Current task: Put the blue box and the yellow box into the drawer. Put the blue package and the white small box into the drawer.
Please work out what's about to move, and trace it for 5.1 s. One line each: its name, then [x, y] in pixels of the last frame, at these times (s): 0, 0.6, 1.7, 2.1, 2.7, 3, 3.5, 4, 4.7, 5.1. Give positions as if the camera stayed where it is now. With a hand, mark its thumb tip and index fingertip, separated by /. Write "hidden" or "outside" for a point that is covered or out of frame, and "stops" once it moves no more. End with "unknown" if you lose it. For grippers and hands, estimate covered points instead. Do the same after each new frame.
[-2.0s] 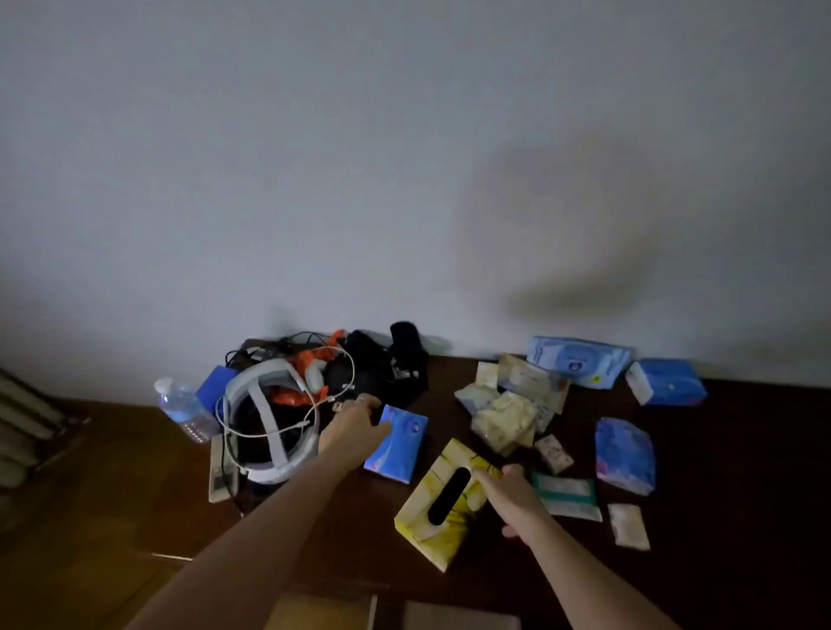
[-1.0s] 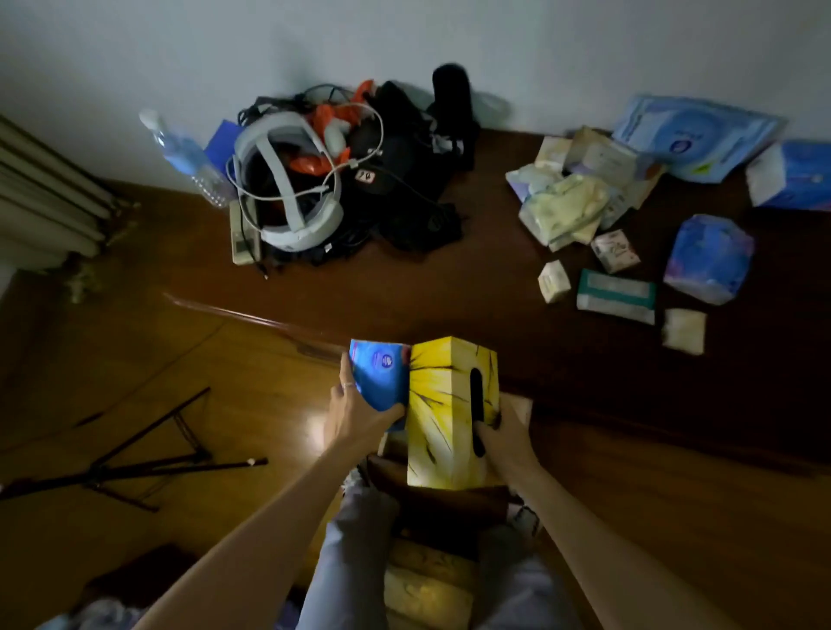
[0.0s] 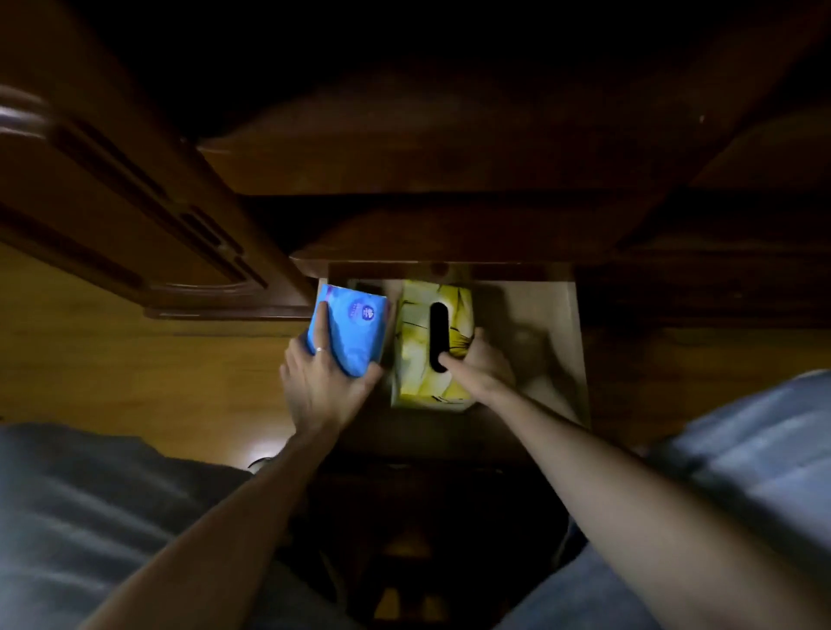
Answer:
yellow tissue box: [435, 344] [431, 384] [361, 391] [365, 401] [373, 386] stops
blue tissue pack: [349, 329] [314, 366] [286, 355] [422, 363] [417, 304] [363, 306] [406, 309] [384, 301] [377, 295] [372, 306]
left hand: [376, 365]/[318, 309] [344, 383]/[276, 338] [303, 367]/[248, 344] [373, 361]/[361, 339] [375, 412]/[365, 391] [375, 410]/[365, 388] [377, 414]/[364, 389] [374, 416]/[363, 392] [373, 417]/[363, 394] [349, 339]/[348, 309]
right hand: [436, 355]/[462, 345] [433, 391]/[471, 358] [358, 392]/[401, 363] [421, 342]/[425, 348] [425, 286]/[428, 295] [369, 317]/[396, 298] [427, 295]/[431, 285] [379, 322]/[428, 316] [393, 311]/[420, 287] [430, 306]/[428, 286]

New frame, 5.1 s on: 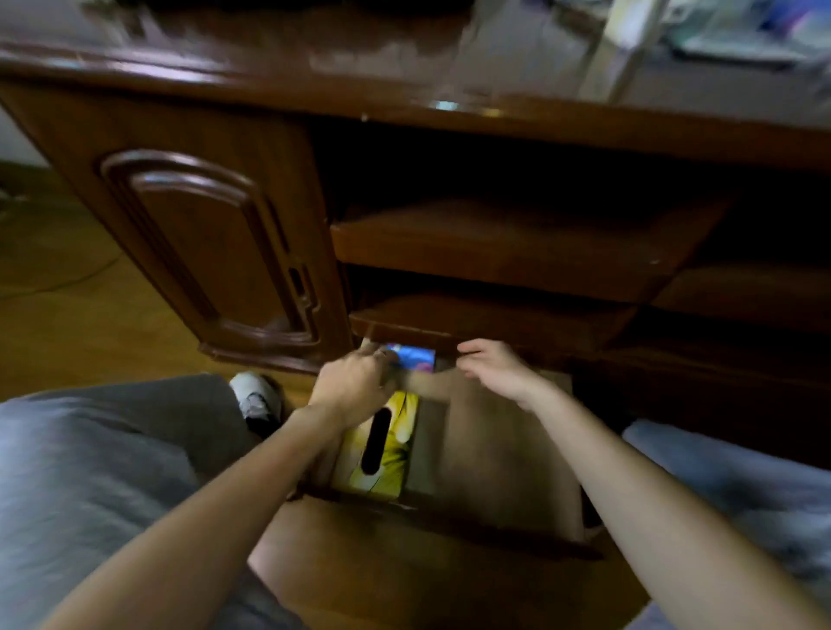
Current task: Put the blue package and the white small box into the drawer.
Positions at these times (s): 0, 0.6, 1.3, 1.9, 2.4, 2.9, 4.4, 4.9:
blue tissue pack: hidden outside outside outside outside outside [411, 365] [405, 363]
small white tissue packet with red print: hidden [712, 12] [712, 12] [729, 13] outside [659, 26] [390, 421] [398, 422]
left hand: [396, 376]/[396, 355] outside [752, 6]/outside [744, 15]/outside outside [683, 31]/[640, 7] [398, 432]/[385, 407] [405, 422]/[392, 404]
right hand: [458, 364]/[456, 352] [692, 65]/[709, 20] outside outside outside outside [421, 392]/[423, 349] [407, 372]/[409, 349]

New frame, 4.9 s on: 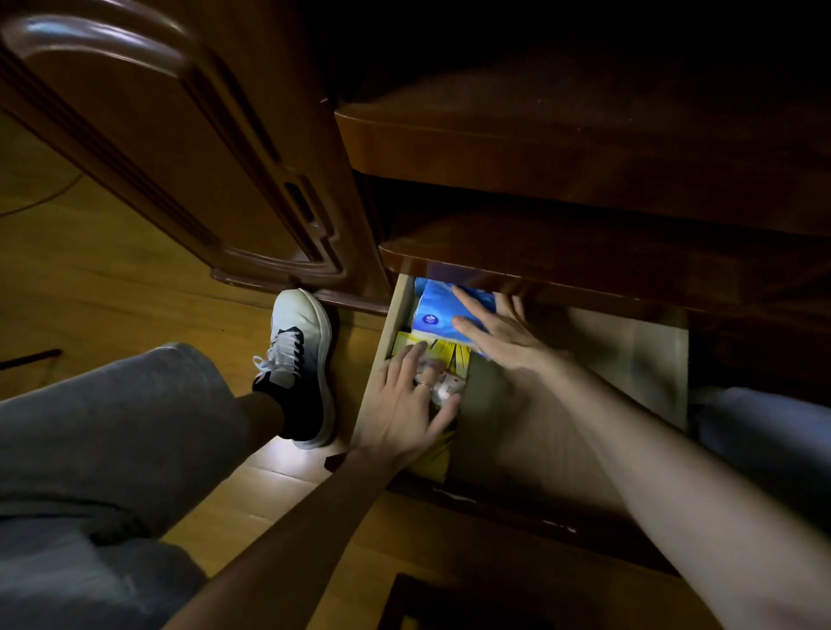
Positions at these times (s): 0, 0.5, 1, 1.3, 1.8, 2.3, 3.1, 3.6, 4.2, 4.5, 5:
small white tissue packet with red print: [444, 386] [441, 391] [441, 400] [443, 397] [445, 402] [446, 401] [451, 399] [520, 428] [469, 464] stops
small cream tissue packet: hidden hidden hidden hidden hidden hidden [411, 454] [415, 463] [432, 454] [451, 449] [479, 412]
left hand: [454, 392]/[437, 362] [443, 411]/[433, 361] [432, 408]/[437, 370] [438, 404]/[435, 372] [440, 409]/[440, 376] [438, 406]/[440, 376] [431, 400]/[439, 371] [430, 386]/[418, 388] [433, 374]/[426, 384] [448, 362]/[432, 359] [470, 396]/[453, 378]
right hand: [456, 319]/[460, 286] [438, 327]/[458, 291] [446, 324]/[471, 325] [461, 316]/[476, 327] [457, 328]/[462, 328] [462, 316]/[504, 302] [452, 362]/[463, 359] [526, 432]/[537, 398] [464, 415]/[467, 420] [450, 427]/[447, 413] [481, 396]/[484, 370]

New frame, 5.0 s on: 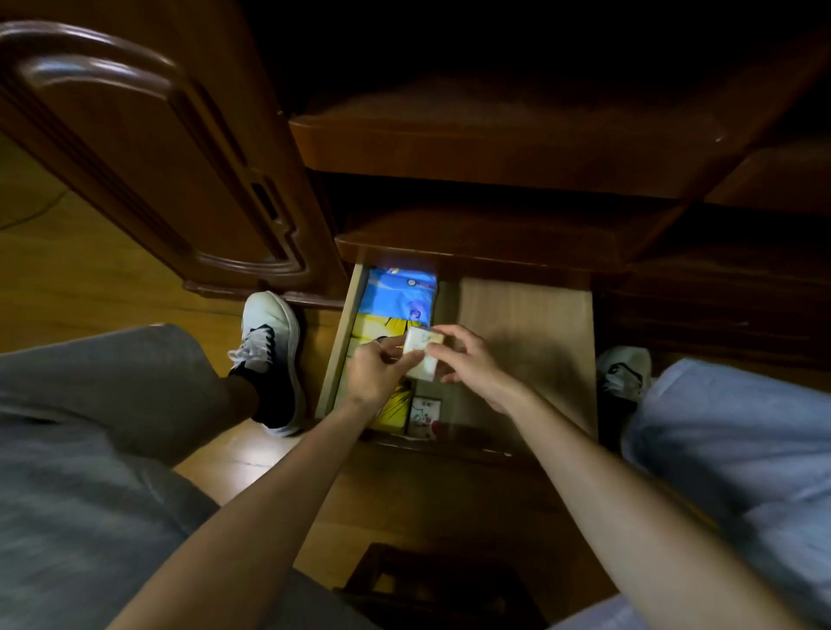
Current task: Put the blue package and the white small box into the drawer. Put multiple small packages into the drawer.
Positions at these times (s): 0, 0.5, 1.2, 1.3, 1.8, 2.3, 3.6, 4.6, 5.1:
small cream tissue packet: [422, 353] [429, 380] stops
left hand: [418, 351]/[404, 342] [394, 392]/[396, 357] [437, 220]/[444, 195] [470, 68]/[485, 50] outside outside outside outside outside
right hand: [427, 351]/[429, 332] [436, 376]/[438, 367] [558, 200]/[537, 188] [655, 42]/[621, 36] outside outside outside outside outside

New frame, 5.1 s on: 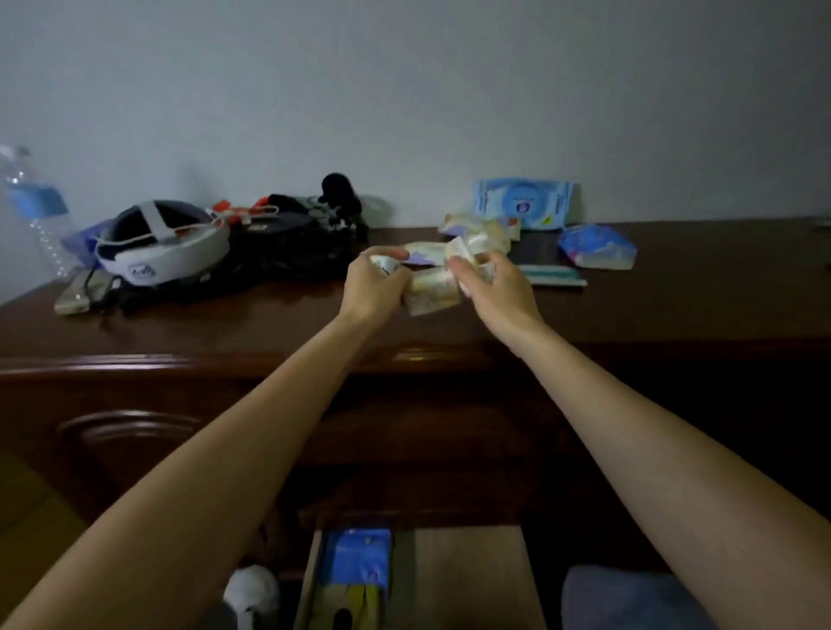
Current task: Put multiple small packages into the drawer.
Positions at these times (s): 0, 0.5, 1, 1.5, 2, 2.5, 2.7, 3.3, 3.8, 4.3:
small pale yellow tissue packet: [483, 271] [443, 617] [469, 621] [461, 628] outside outside outside outside stops
small pale yellow tissue packet: [460, 253] [416, 577] outside outside outside stops
small cream and orange tissue packet: [431, 291] [399, 624] outside outside outside outside outside outside [430, 609] [402, 614]
small pale blue printed tissue packet: [386, 265] outside outside outside outside outside outside outside outside outside
left hand: [402, 275]/[406, 261] [394, 628]/[386, 602] outside/[351, 616] outside outside outside outside outside outside outside
right hand: [451, 256]/[467, 263] [414, 562]/[427, 553] [447, 624]/[457, 613] outside outside outside/[449, 612] outside outside/[428, 619] [443, 611]/[444, 588] [417, 614]/[410, 602]

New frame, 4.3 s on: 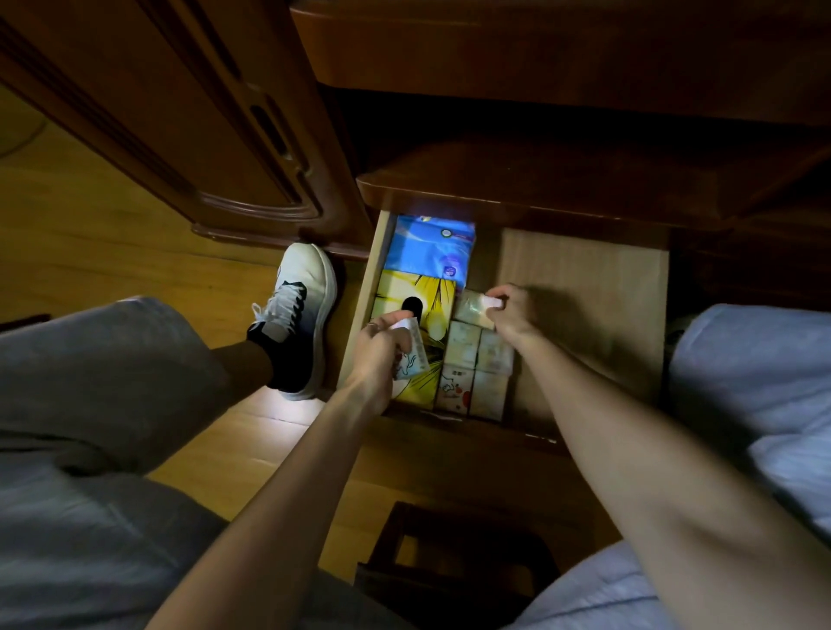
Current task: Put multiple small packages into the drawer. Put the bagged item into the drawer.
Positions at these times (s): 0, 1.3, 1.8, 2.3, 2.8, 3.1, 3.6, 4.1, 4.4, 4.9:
small cream and orange tissue packet: [476, 309] [524, 405] stops
small pale blue printed tissue packet: [409, 348] [502, 366] [525, 359] [520, 357] [535, 376] [550, 395] hidden hidden hidden hidden
left hand: [407, 352]/[416, 318] [496, 353]/[487, 332] [457, 343]/[457, 325] [460, 342]/[456, 331] [447, 356]/[441, 335] [466, 275]/[469, 236] unknown
right hand: [493, 312]/[486, 300] [507, 356]/[502, 334] [536, 345]/[527, 339] [515, 346]/[507, 332] [520, 354]/[512, 312] [553, 283]/[542, 251] unknown

